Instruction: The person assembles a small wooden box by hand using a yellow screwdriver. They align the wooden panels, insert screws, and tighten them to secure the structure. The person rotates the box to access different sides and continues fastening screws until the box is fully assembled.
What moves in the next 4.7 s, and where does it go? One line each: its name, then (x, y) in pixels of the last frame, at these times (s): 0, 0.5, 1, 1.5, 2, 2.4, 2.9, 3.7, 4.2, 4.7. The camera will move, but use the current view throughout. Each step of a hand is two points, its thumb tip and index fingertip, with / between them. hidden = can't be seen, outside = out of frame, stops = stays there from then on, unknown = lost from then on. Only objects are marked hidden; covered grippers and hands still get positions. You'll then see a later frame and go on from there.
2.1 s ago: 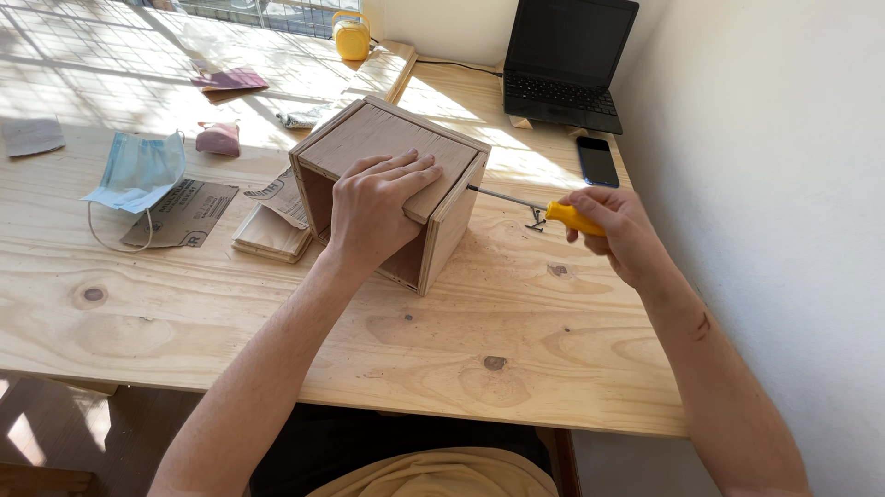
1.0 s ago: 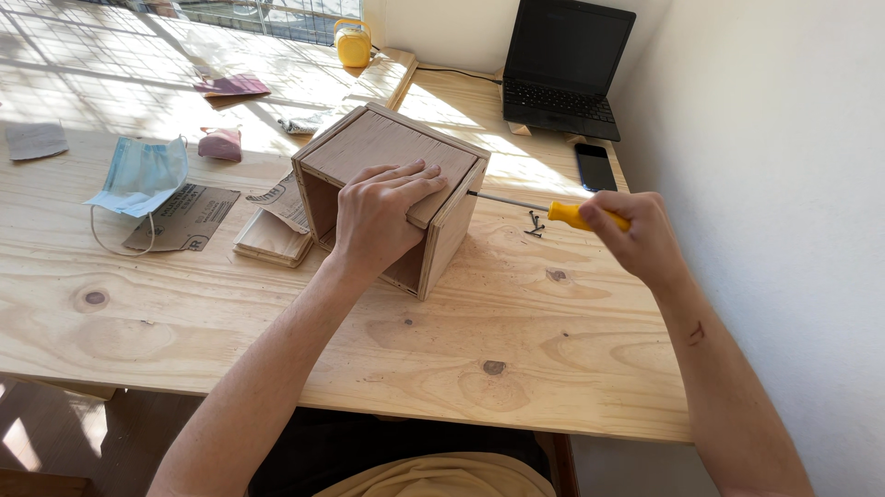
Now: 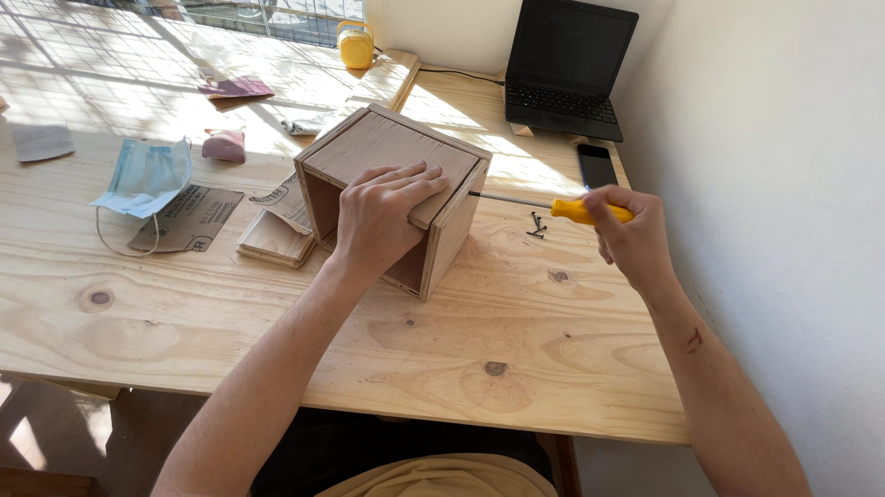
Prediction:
right hand: (588, 195)/(578, 206) (582, 216)/(582, 190) (578, 216)/(574, 199) (582, 211)/(578, 202) (581, 205)/(574, 207) (592, 199)/(579, 221) (570, 224)/(569, 205) (598, 198)/(573, 209) (576, 222)/(582, 194) (576, 231)/(575, 205)

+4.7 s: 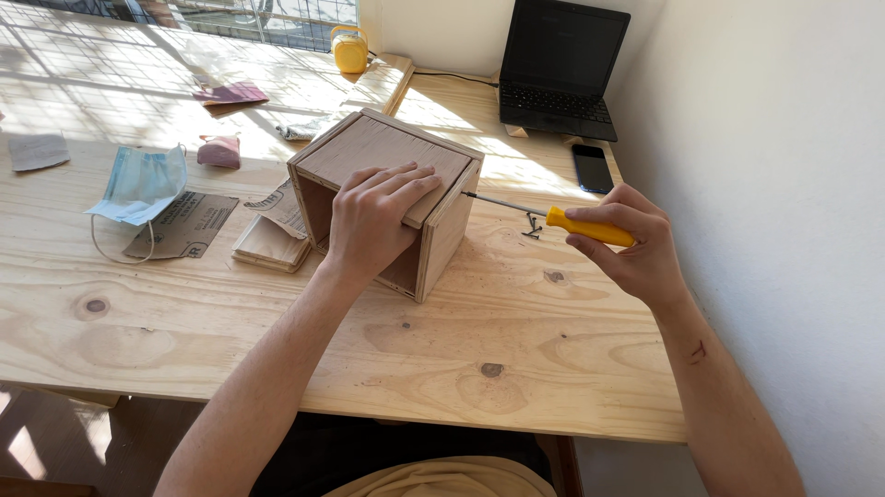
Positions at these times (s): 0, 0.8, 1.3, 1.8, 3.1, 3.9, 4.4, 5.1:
yellow screwdriver: (556, 217) (558, 216) (559, 215) (559, 216) (561, 217) (563, 209) (554, 225) (524, 307)
right hand: (571, 233)/(569, 207) (575, 216)/(574, 210) (569, 239)/(581, 209) (569, 227)/(582, 215) (580, 235)/(594, 204) (584, 225)/(597, 187) (553, 237)/(556, 217) (491, 239)/(485, 246)

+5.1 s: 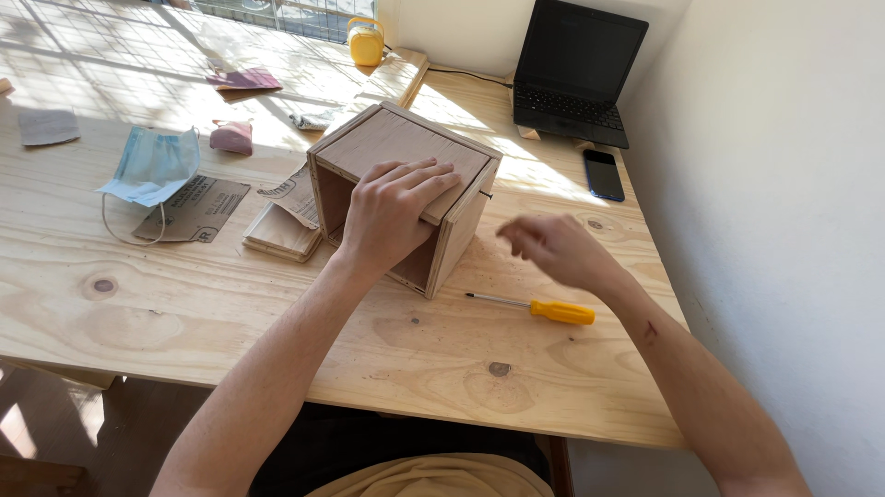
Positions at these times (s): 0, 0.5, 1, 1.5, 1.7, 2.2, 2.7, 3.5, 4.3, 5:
yellow screwdriver: (539, 308) (539, 308) (539, 308) (539, 308) (539, 308) (539, 308) (539, 308) (545, 295) (585, 194) (582, 213)
right hand: (508, 235)/(501, 242) (487, 204)/(490, 197) (490, 198)/(500, 205) (490, 193)/(489, 195) (490, 194)/(491, 195) (488, 192)/(489, 204) (500, 201)/(500, 197) (569, 306)/(562, 298) (603, 197)/(595, 182) (585, 232)/(591, 203)

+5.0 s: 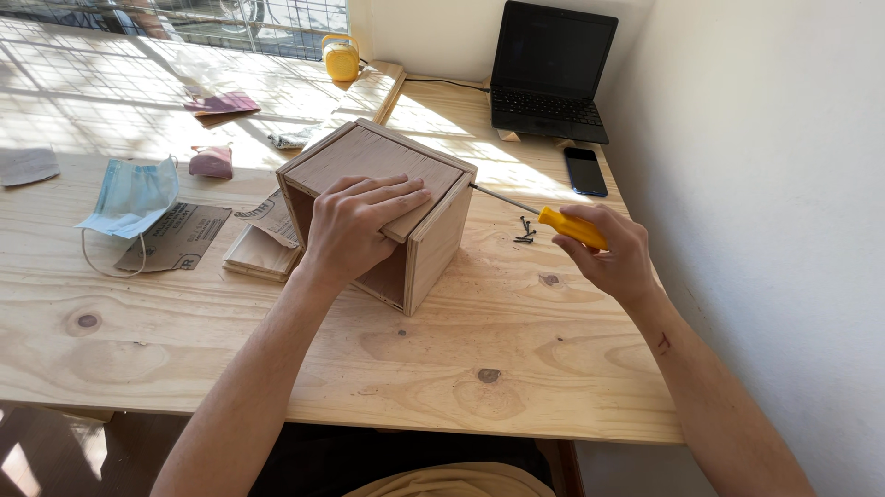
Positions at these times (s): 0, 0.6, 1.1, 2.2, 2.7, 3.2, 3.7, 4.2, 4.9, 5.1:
right hand: (558, 233)/(560, 205) (557, 223)/(558, 198) (575, 204)/(558, 214) (585, 202)/(559, 206) (562, 227)/(563, 200) (572, 215)/(573, 199) (563, 226)/(558, 203) (574, 217)/(584, 189) (579, 214)/(565, 207) (567, 225)/(586, 188)

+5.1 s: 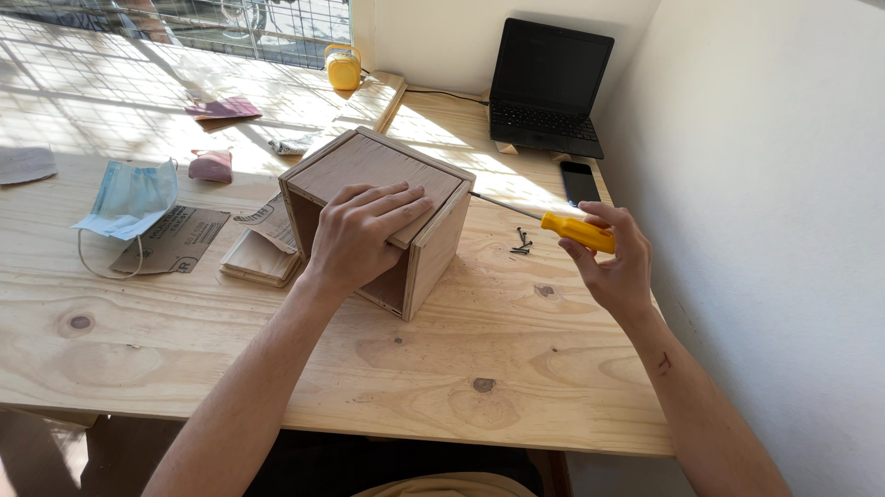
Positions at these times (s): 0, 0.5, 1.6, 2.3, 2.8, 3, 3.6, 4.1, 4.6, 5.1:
yellow screwdriver: (550, 221) (553, 216) (555, 217) (558, 217) (559, 210) (558, 217) (562, 214) (561, 216) (559, 219) (527, 289)
left hand: (398, 231)/(432, 202) (402, 230)/(431, 202) (400, 231)/(432, 202) (402, 236)/(446, 216) stops
right hand: (566, 237)/(585, 201) (565, 233)/(592, 202) (587, 220)/(586, 201) (584, 220)/(587, 196) (570, 229)/(589, 190) (586, 220)/(581, 204) (583, 223)/(597, 189) (602, 214)/(590, 196) (597, 216)/(580, 202) (544, 302)/(542, 287)

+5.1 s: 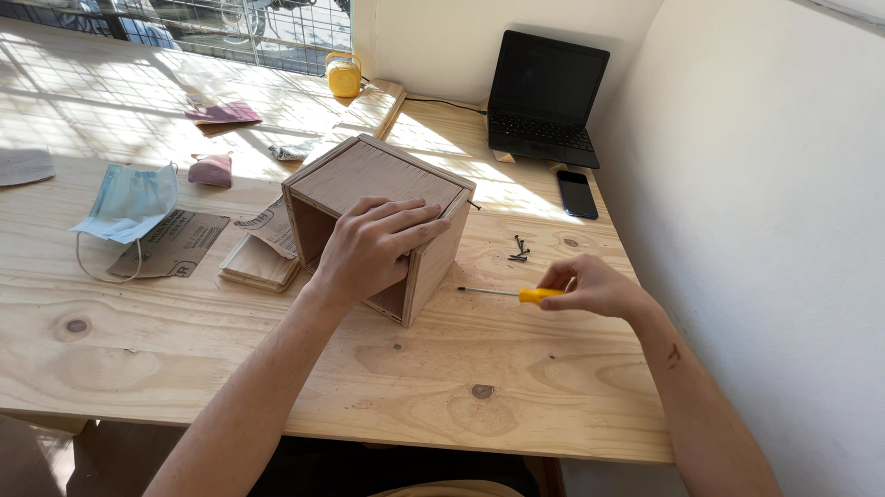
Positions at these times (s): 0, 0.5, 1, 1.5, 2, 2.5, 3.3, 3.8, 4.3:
yellow screwdriver: (528, 295) (523, 313) stops
small black screw: (474, 204) (472, 205) (476, 204) (474, 205) (497, 275) hidden hidden hidden hidden
left hand: (398, 246)/(444, 226) (399, 249)/(446, 226) (405, 244)/(449, 226) (406, 244)/(448, 227) (408, 243)/(445, 227) (414, 240)/(432, 212) (397, 239)/(417, 203) (390, 234)/(420, 203) (414, 241)/(434, 213)
right hand: (544, 308)/(542, 293) (477, 189)/(470, 210) (480, 220)/(482, 209) (478, 212)/(479, 217) (500, 281)/(501, 270) (437, 280)/(417, 234) (426, 272)/(418, 260) (450, 235)/(457, 189) (477, 201)/(467, 214)

